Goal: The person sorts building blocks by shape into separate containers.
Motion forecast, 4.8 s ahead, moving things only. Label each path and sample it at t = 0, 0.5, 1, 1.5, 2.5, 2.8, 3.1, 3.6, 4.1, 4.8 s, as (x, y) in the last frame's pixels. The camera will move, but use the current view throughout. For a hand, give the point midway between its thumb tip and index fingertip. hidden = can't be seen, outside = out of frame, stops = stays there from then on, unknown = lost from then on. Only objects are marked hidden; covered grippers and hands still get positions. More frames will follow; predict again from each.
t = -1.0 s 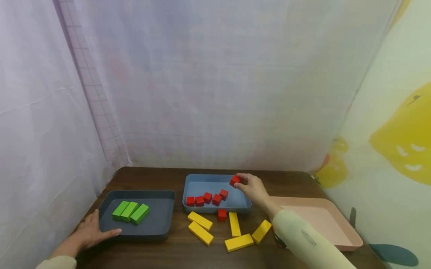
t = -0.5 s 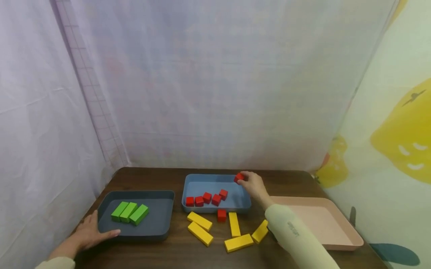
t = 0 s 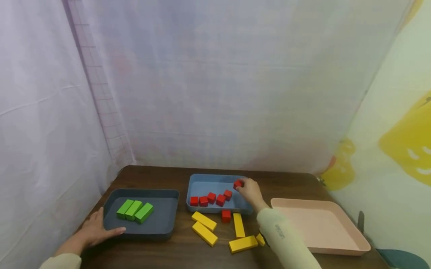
red cube: (238, 185) (237, 193) stops
right hand: (243, 183) (244, 184) (247, 181) (241, 189) (231, 214) (230, 215) (229, 216) (229, 217) (225, 217) (227, 210)

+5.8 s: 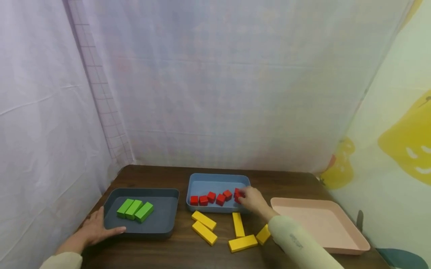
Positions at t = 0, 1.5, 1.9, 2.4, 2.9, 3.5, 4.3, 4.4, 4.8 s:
long yellow block: (243, 243) (243, 243) (243, 243) (241, 243) (238, 248) (240, 234) (292, 211) (291, 211) (287, 214)
right hand: (244, 195) (250, 188) (250, 202) (251, 232) (247, 246) (251, 233) (301, 215) (299, 216) (296, 219)

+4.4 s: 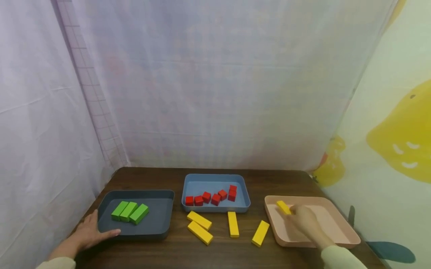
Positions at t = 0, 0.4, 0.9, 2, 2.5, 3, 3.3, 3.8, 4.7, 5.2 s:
long yellow block: (200, 232) (200, 232) (200, 232) (200, 232) (200, 232) (197, 230) (196, 231) (195, 231) (216, 205) (252, 193)
right hand: (293, 213) (290, 217) (287, 205) (235, 206) (211, 225) (207, 232) (208, 233) (209, 232) (226, 207) (260, 195)

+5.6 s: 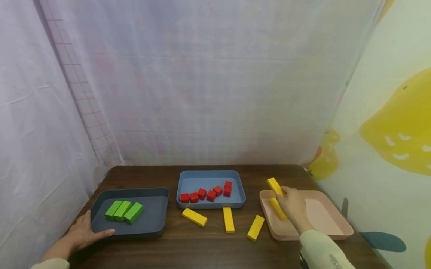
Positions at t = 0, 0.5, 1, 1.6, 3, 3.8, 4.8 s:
long yellow block: (276, 188) (290, 199) (284, 204) (283, 203) (287, 207) stops
right hand: (283, 190) (296, 201) (295, 207) (289, 197) (215, 206) (205, 214) (208, 210)

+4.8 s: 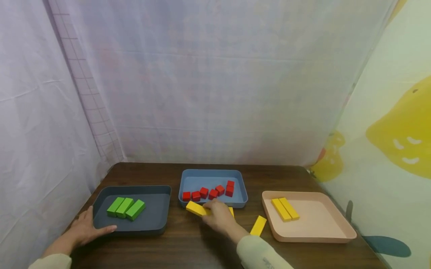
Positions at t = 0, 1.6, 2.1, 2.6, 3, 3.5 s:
long yellow block: (198, 209) hidden hidden (299, 204) (294, 205) (302, 211)

